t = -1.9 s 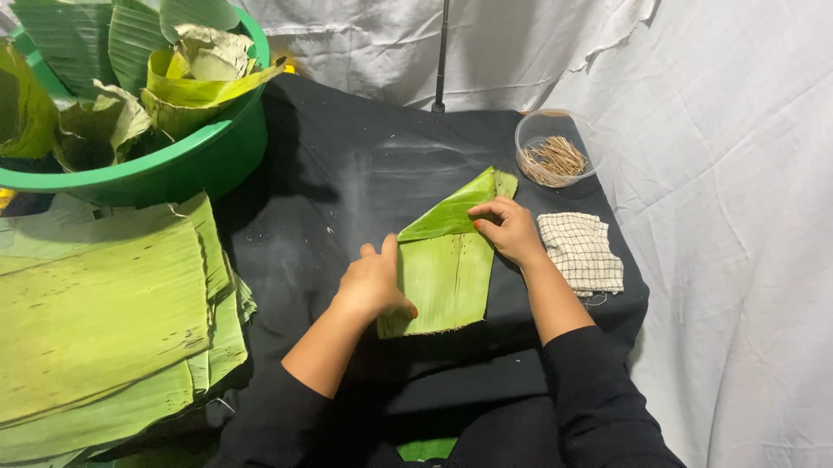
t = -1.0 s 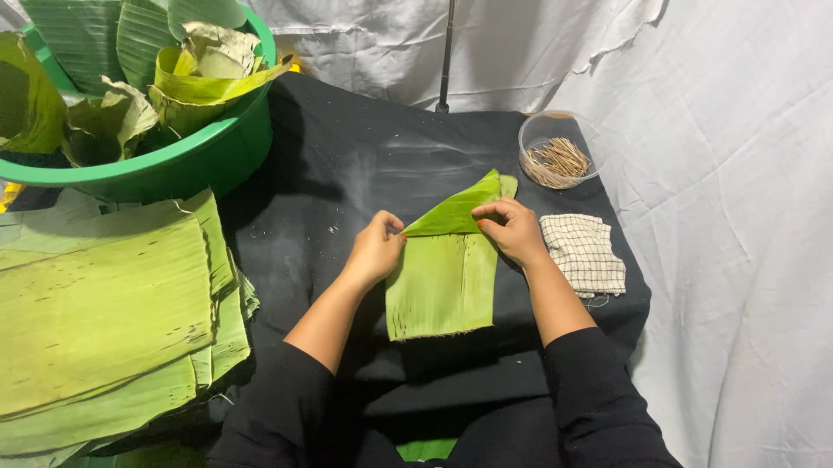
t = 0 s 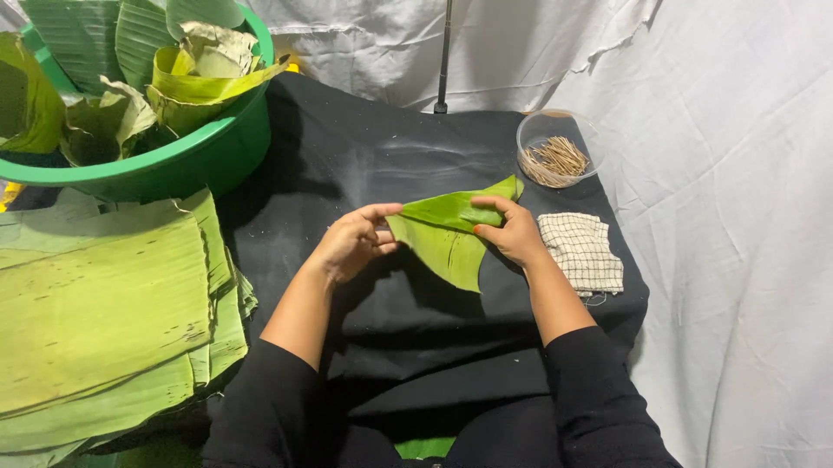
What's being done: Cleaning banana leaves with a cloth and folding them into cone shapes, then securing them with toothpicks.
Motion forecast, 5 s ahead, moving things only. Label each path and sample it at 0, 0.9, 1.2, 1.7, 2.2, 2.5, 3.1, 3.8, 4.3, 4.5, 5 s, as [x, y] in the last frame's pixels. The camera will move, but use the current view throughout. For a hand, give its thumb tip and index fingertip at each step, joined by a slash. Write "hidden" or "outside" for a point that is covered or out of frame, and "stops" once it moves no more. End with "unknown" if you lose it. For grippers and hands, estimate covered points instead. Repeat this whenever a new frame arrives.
glossy green banana leaf: [449, 230] [435, 216] [435, 219] [440, 224] [429, 237] [423, 223] [435, 219] [438, 205] [437, 202] [431, 193] [438, 189]
left hand: [378, 239]/[403, 206] [388, 210]/[396, 218] [391, 216]/[389, 227] [431, 276]/[425, 218] [428, 307]/[442, 253] [409, 272]/[429, 230] [416, 227]/[434, 223] [425, 231]/[429, 215] [422, 230]/[424, 210] [414, 226]/[415, 203] [435, 250]/[419, 197]
right hand: [477, 231]/[472, 203] [463, 225]/[480, 175] [465, 221]/[498, 158] [446, 225]/[458, 169] [431, 227]/[429, 173] [449, 242]/[468, 150] [439, 227]/[457, 155] [421, 215]/[465, 173] [446, 209]/[483, 173] [450, 221]/[463, 196] [449, 222]/[449, 200]

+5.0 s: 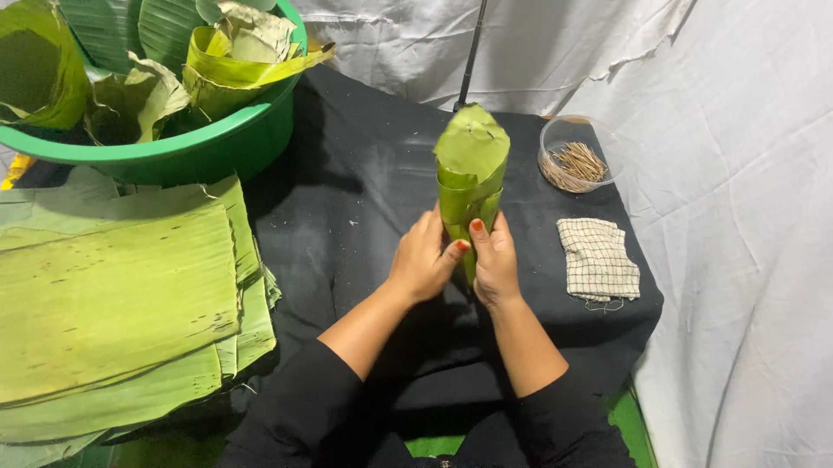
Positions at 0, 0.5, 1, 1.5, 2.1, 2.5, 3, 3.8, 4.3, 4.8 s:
glossy green banana leaf: [469, 185] [453, 215] [453, 221] [531, 192] [538, 210] [538, 216] [537, 215] [537, 212] [518, 184] [514, 179]
left hand: [468, 245]/[448, 191] [441, 229]/[438, 225] [453, 226]/[438, 241] [530, 206]/[523, 201] [525, 206]/[530, 201] [526, 209]/[528, 203] [524, 209]/[525, 201] [527, 206]/[519, 196] [517, 187]/[513, 185] [515, 185]/[514, 182]
right hand: [477, 218]/[476, 196] [465, 245]/[463, 217] [467, 254]/[469, 219] [536, 221]/[539, 193] [569, 203]/[560, 189] [571, 169]/[562, 170] [560, 185]/[563, 185] [571, 149]/[574, 155] [542, 174]/[543, 170] [539, 174]/[539, 178]

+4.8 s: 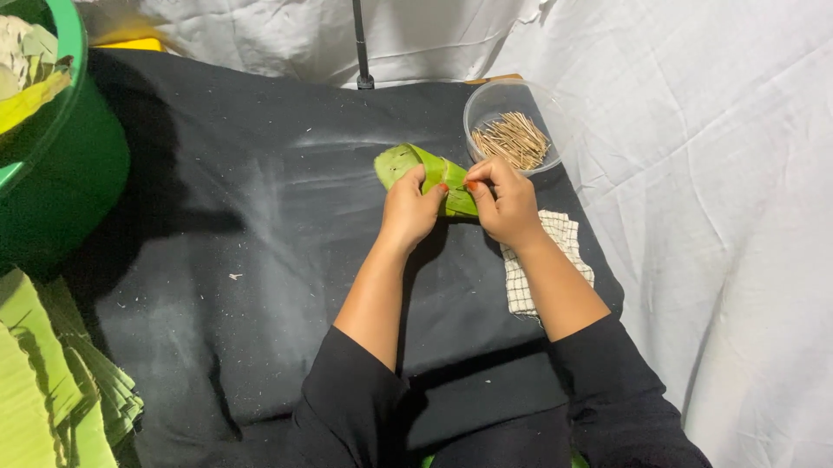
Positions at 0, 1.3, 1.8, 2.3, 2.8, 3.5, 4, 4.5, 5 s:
glossy green banana leaf: [442, 179] [448, 184] [447, 187] [446, 191] [437, 172] [436, 133] [497, 137] [525, 146] [467, 190]
wooden toothpick: [459, 189] [469, 187] [467, 194] [462, 199] [449, 182] [447, 171] [490, 177] [521, 174] [464, 205]
left hand: [445, 188]/[444, 182] [450, 202]/[453, 186] [449, 201]/[456, 189] [439, 205]/[449, 194] [432, 182]/[436, 171] [487, 198]/[456, 173] [492, 222]/[477, 187] [488, 224]/[486, 206] [408, 223]/[421, 224]
right hand: [469, 176]/[470, 181] [474, 181]/[481, 173] [470, 191]/[481, 186] [463, 201]/[474, 196] [457, 219]/[459, 160] [457, 228]/[454, 173] [518, 178]/[502, 133] [595, 161]/[546, 121] [572, 159]/[497, 128]

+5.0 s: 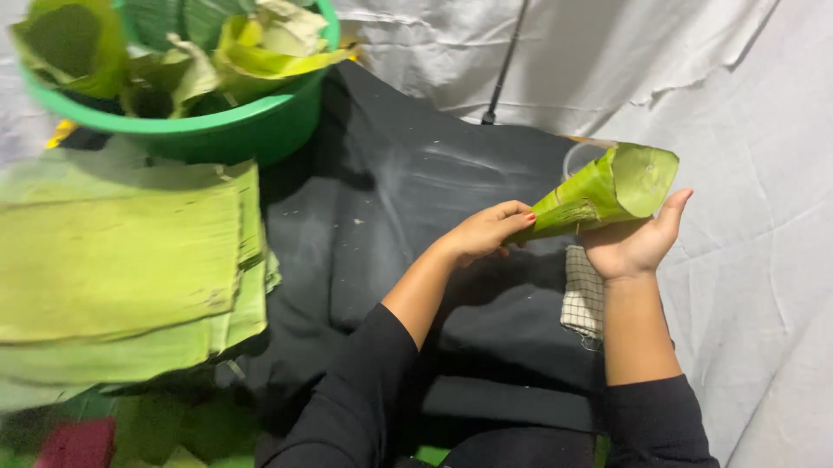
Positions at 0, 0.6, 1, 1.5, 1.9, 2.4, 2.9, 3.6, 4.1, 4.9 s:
glossy green banana leaf: [596, 194] [400, 120] [283, 45] [252, 57] [203, 76] stops
long banana leaf with a ragged end: [104, 264] [104, 264] [104, 264] [104, 264] [104, 264] [104, 264] [158, 229] [174, 230] [267, 218] [453, 223]
wooden toothpick: [582, 212] [397, 134] hidden hidden hidden hidden hidden hidden hidden hidden
left hand: [528, 217]/[536, 223] [339, 128]/[352, 138] [220, 54]/[238, 60] [207, 56]/[218, 42] [151, 66]/[164, 52] [20, 211]/[1, 188] [16, 282]/outside [5, 284]/[1, 283] [111, 244]/[107, 240] [342, 236]/[338, 225]
right hand: [689, 190]/[628, 157] [492, 92]/[426, 74] [364, 22]/[299, 12] [301, 45]/[297, 25] [284, 87]/[307, 44] [254, 202]/[260, 147] [281, 263]/[273, 231] [289, 266]/[286, 245] [395, 259]/[394, 236] [561, 277]/[564, 256]

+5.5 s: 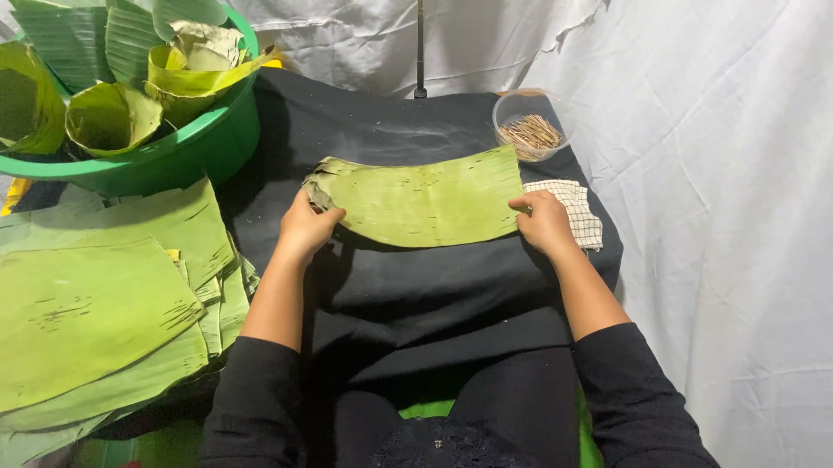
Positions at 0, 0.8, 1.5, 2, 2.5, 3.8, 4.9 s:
white checkered cloth: [573, 214] [573, 214] [565, 188] [416, 204] [415, 204] [475, 182] [484, 185]
left hand: [341, 215]/[321, 197] [334, 222]/[328, 206] [334, 223]/[327, 209] [335, 223]/[327, 207] [354, 230]/[339, 205] stops
right hand: [521, 218]/[511, 205] [571, 191]/[569, 196] [560, 196]/[565, 179] [393, 220]/[385, 198] [391, 216]/[384, 194] [459, 178]/[456, 164] [465, 181]/[464, 167]

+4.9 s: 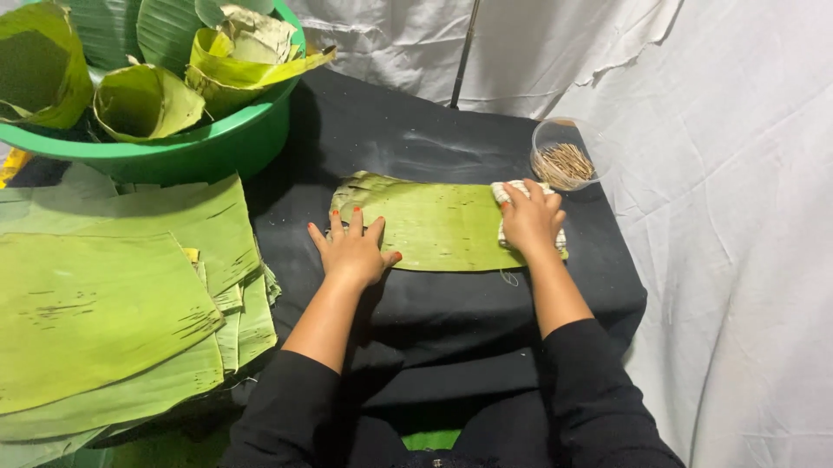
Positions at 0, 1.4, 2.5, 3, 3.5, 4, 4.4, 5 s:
long banana leaf with a ragged end: [446, 226] [446, 226] [446, 226] [446, 226] [446, 226] [446, 226] [466, 226] [470, 224]
white checkered cloth: [527, 211] [455, 220] [534, 243] [487, 219] [467, 237] [470, 230] [430, 223] [407, 191]
left hand: [397, 250]/[378, 220] [397, 251]/[379, 221] [396, 251]/[380, 220] [398, 252]/[381, 221] [398, 252]/[381, 221] [522, 274]/[506, 234] [465, 248]/[457, 229] [426, 213]/[434, 200]
right hand: [506, 204]/[505, 189] [433, 222]/[426, 203] [517, 244]/[517, 223] [473, 214]/[475, 193] [558, 231]/[569, 214] [557, 238]/[556, 222] [568, 237]/[561, 224] [570, 234]/[563, 223]

